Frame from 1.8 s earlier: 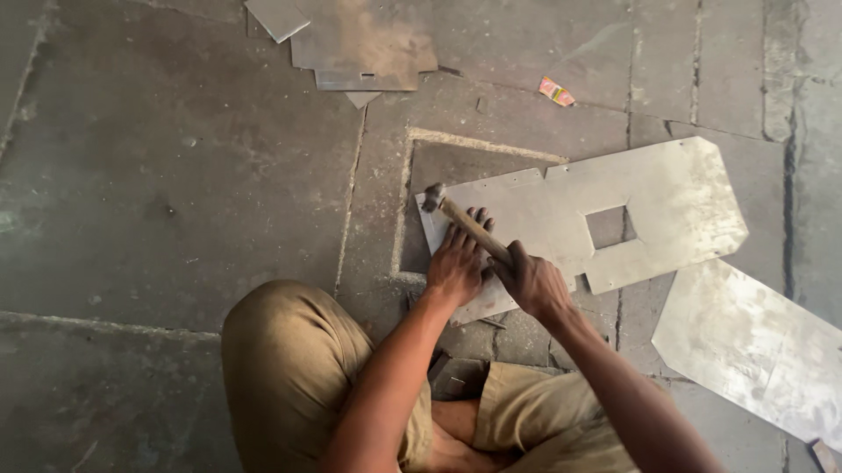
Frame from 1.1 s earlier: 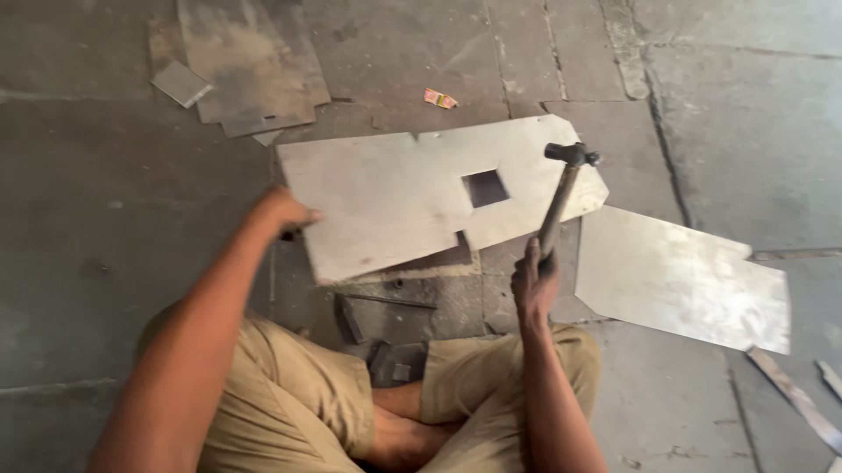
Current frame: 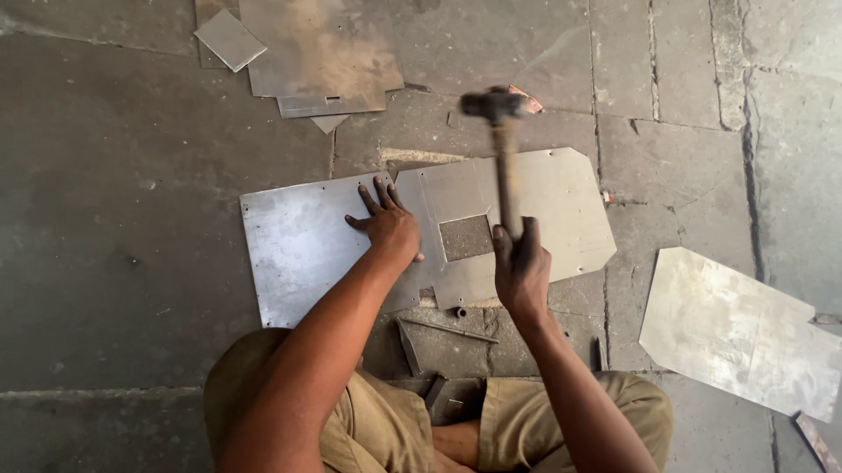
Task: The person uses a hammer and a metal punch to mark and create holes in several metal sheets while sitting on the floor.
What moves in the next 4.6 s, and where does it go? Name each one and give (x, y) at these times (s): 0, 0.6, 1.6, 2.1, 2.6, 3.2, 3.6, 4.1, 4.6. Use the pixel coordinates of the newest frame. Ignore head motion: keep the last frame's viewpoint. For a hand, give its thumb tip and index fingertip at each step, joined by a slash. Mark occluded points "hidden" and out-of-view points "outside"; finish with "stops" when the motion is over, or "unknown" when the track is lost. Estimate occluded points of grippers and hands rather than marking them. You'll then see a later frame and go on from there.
ball-peen hammer with wooden handle: (505, 171) (468, 218) (543, 316) (598, 309) (562, 261) (540, 265) (616, 327) (620, 327) (622, 307)
long metal sheet with square cutout: (428, 236) (424, 231) (286, 238) (292, 245) (299, 255) (299, 254) (310, 246) (320, 159) (405, 64)
left hand: (419, 261)/(386, 183) (413, 254)/(379, 178) (445, 271)/(420, 186) (438, 305)/(427, 215) (446, 327)/(439, 231) (446, 316)/(434, 231) (393, 291)/(386, 305) (371, 197)/(326, 184) (506, 174)/(485, 153)
right hand: (495, 233)/(501, 238) (468, 240)/(482, 248) (531, 334)/(543, 334) (550, 307)/(565, 309) (516, 268)/(528, 273) (507, 261)/(522, 258) (557, 296)/(567, 311) (538, 296)/(559, 291) (499, 294)/(517, 291)

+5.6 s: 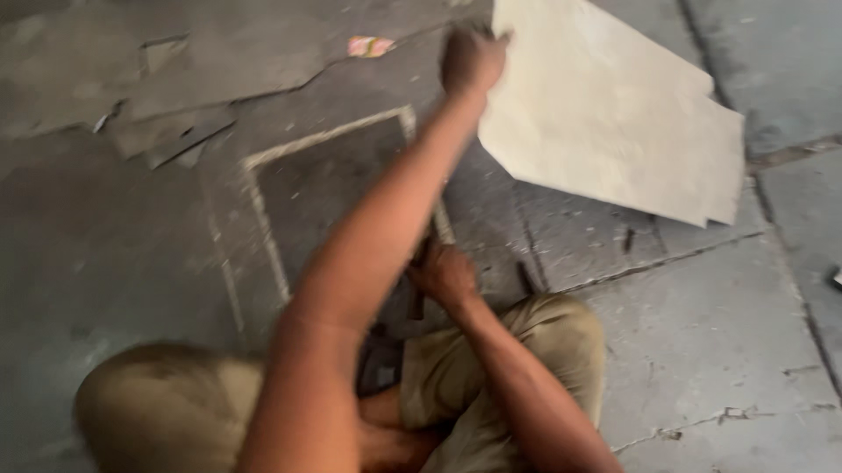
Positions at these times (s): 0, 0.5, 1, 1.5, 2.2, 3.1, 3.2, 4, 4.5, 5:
ball-peen hammer with wooden handle: (424, 256) (357, 313) (264, 322) (264, 322) (368, 358) (361, 313) (383, 300) (244, 240) (309, 295) (357, 242)
shorter notched metal sheet: (612, 112) (350, 154) (347, 161) (384, 160) (394, 169) stops
thin metal punch rod: (360, 331) (360, 331) (360, 331) (360, 331) (360, 331) (300, 241) (293, 229) (314, 214) (315, 218) (315, 225)
left hand: (546, 35)/(522, 54) (279, 193)/(280, 193) (296, 192)/(299, 183) (317, 208)/(313, 216) (321, 215)/(321, 225) (351, 278)/(351, 273) (333, 233)/(327, 227) (346, 219)/(349, 210) (348, 222)/(351, 213) (351, 226)/(348, 215)
right hand: (407, 267)/(435, 246) (452, 283)/(473, 283) (373, 298)/(377, 287) (420, 280)/(427, 250) (455, 341)/(481, 322) (424, 277)/(429, 271) (440, 276)/(450, 270) (393, 244)/(405, 231) (401, 267)/(414, 252) (408, 286)/(419, 267)

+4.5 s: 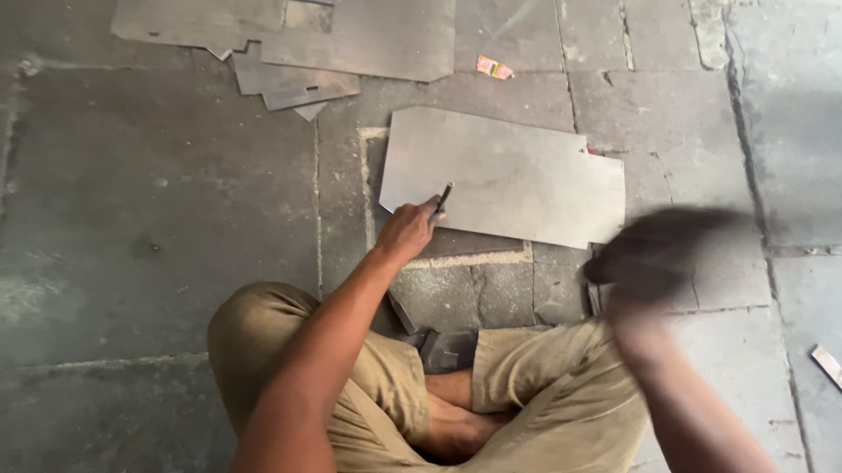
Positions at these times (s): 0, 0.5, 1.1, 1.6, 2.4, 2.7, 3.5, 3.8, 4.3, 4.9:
ball-peen hammer with wooden handle: (658, 243) (498, 230) (485, 330) (485, 330) (536, 229) (533, 222) (512, 224) (525, 157) (497, 173) (537, 193)
shorter notched metal sheet: (500, 177) (500, 177) (498, 178) (383, 162) (369, 160) (365, 160) (372, 160) (377, 209) stops
thin metal punch rod: (442, 201) (433, 207) (430, 192) (337, 160) (439, 154) (439, 155) (439, 154) (447, 210) stops
left hand: (439, 214)/(439, 207) (437, 219)/(432, 209) (424, 207)/(417, 204) (356, 170)/(356, 176) (435, 170)/(418, 145) (435, 168)/(418, 143) (436, 174)/(420, 151) (440, 222)/(427, 198) stops
right hand: (620, 251)/(620, 243) (516, 280)/(525, 266) (582, 231)/(571, 238) (472, 215)/(467, 224) (533, 247)/(545, 238) (532, 243)/(543, 243) (514, 241)/(527, 237) (518, 191)/(533, 153) (495, 197)/(497, 162) (534, 206)/(540, 171)

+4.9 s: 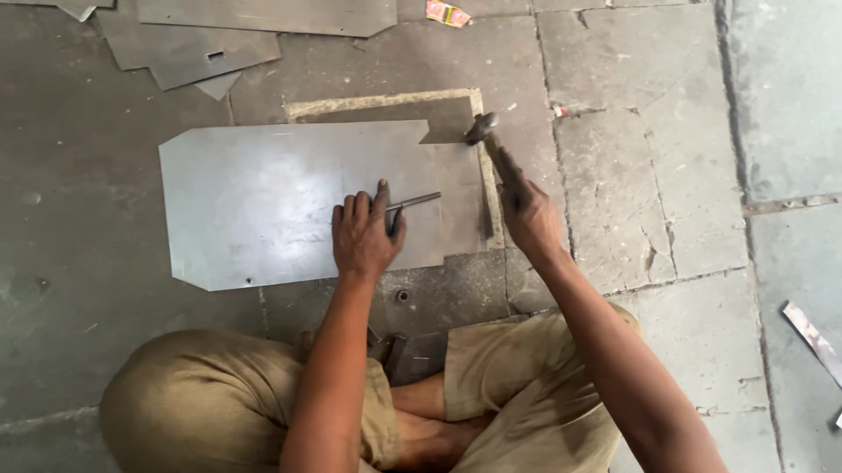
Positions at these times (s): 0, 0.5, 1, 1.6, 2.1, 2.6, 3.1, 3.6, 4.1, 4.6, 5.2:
ball-peen hammer with wooden handle: (507, 168) (549, 178) (552, 192) (552, 192) (552, 192) (552, 192) (552, 192) (539, 215) (515, 254) (510, 261) (530, 185)
shorter notched metal sheet: (320, 202) (326, 160) (336, 149) (333, 151) (336, 162) (336, 155) (326, 158) (326, 158) (326, 158) (326, 158) (346, 156)
thin metal punch rod: (405, 202) (408, 165) (412, 292) (387, 264) (365, 240) (354, 235) (372, 193) (415, 200) (418, 206) (418, 211) (263, 244)
left hand: (400, 211)/(381, 181) (403, 180)/(385, 150) (390, 289)/(400, 265) (388, 220)/(387, 220) (395, 251)/(385, 260) (391, 241)/(389, 251) (397, 209)/(397, 210) (424, 217)/(414, 211) (422, 219)/(417, 205) (424, 215)/(419, 210) (294, 225)/(304, 226)
right hand: (503, 183)/(509, 142) (550, 184)/(557, 164) (491, 191)/(493, 176) (476, 202)/(476, 181) (480, 217)/(483, 194) (484, 203)/(488, 179) (493, 190)/(499, 171) (543, 241)/(558, 209) (538, 277)/(548, 273) (510, 291)/(521, 281) (495, 202)/(511, 190)

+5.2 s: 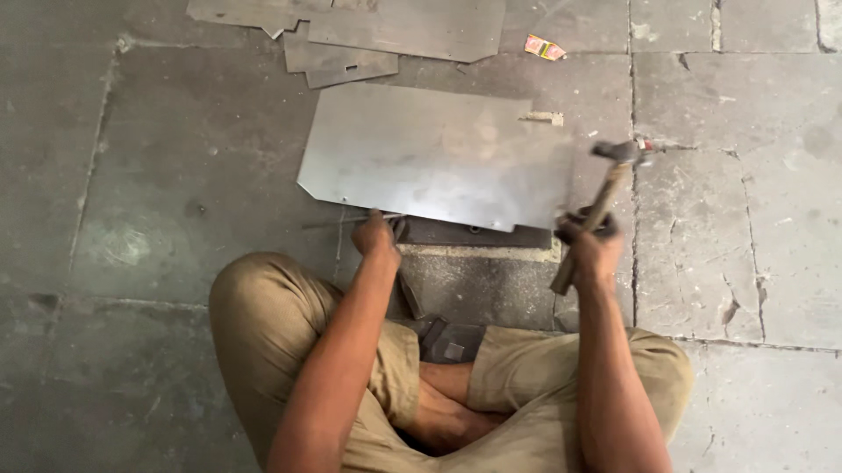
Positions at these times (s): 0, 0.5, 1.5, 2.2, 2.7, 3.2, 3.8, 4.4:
ball-peen hammer with wooden handle: (600, 208) (660, 230) (541, 232) (511, 315) (494, 341) (494, 341) (494, 341) (490, 331)
shorter notched metal sheet: (434, 158) (493, 172) (491, 171) (491, 171) (495, 127) (562, 45) (424, 142) (421, 142)
thin metal punch rod: (353, 221) (415, 218) (491, 219) (420, 206) (398, 111) (409, 116) (424, 123) (475, 200)
left hand: (380, 210)/(388, 214) (442, 225)/(445, 226) (487, 223)/(486, 216) (452, 220)/(452, 230) (441, 133)/(432, 138) outside (439, 135)/(448, 148) (488, 214)/(482, 212)
right hand: (563, 221)/(582, 213) (626, 246)/(647, 243) (581, 263)/(590, 267) (499, 338)/(509, 339) (560, 307)/(560, 288) (687, 170)/(701, 155) (509, 218)/(511, 222) (481, 317)/(500, 306)

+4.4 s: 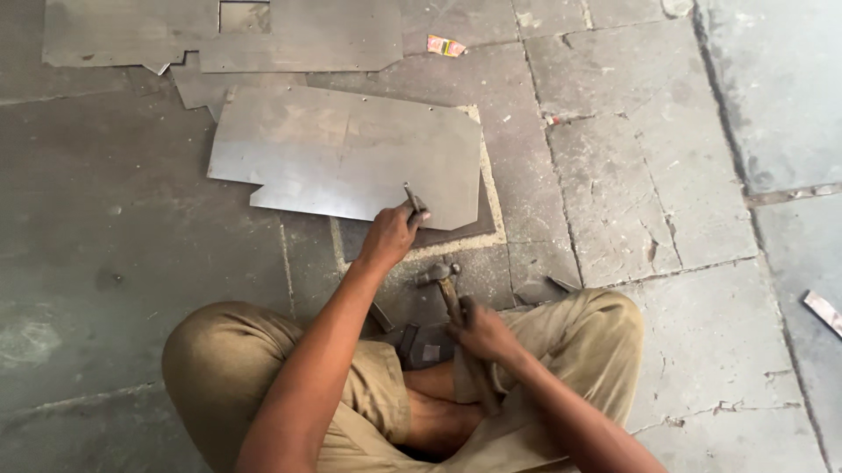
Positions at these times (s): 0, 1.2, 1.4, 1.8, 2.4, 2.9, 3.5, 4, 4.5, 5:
ball-peen hammer with wooden handle: (459, 322) (478, 282) (457, 320) (459, 320) (465, 309) (727, 267) (510, 207) (466, 300) (469, 297) (474, 274)
shorter notched metal sheet: (349, 155) (349, 155) (349, 155) (388, 154) (405, 165) (405, 165) (405, 165) (405, 165) (458, 146) (456, 150)
thin metal punch rod: (414, 201) (401, 189) (341, 218) (345, 215) (375, 200) (426, 205) (429, 209) (325, 251) (382, 218) (399, 194)
left hand: (430, 212)/(424, 211) (413, 200)/(412, 199) (356, 206)/(362, 210) (369, 211)/(368, 215) (408, 219)/(409, 224) (429, 215)/(426, 210) (433, 216)/(426, 212) (345, 222)/(348, 226) (408, 224)/(409, 232) (416, 212)/(414, 212)
right hand: (446, 310)/(461, 296) (480, 305)/(491, 296) (451, 331)/(464, 330) (443, 323)/(458, 333) (458, 317)/(465, 312) (598, 258)/(611, 247) (522, 254)/(530, 230) (461, 321)/(468, 313) (460, 317)/(464, 316) (476, 305)/(488, 288)

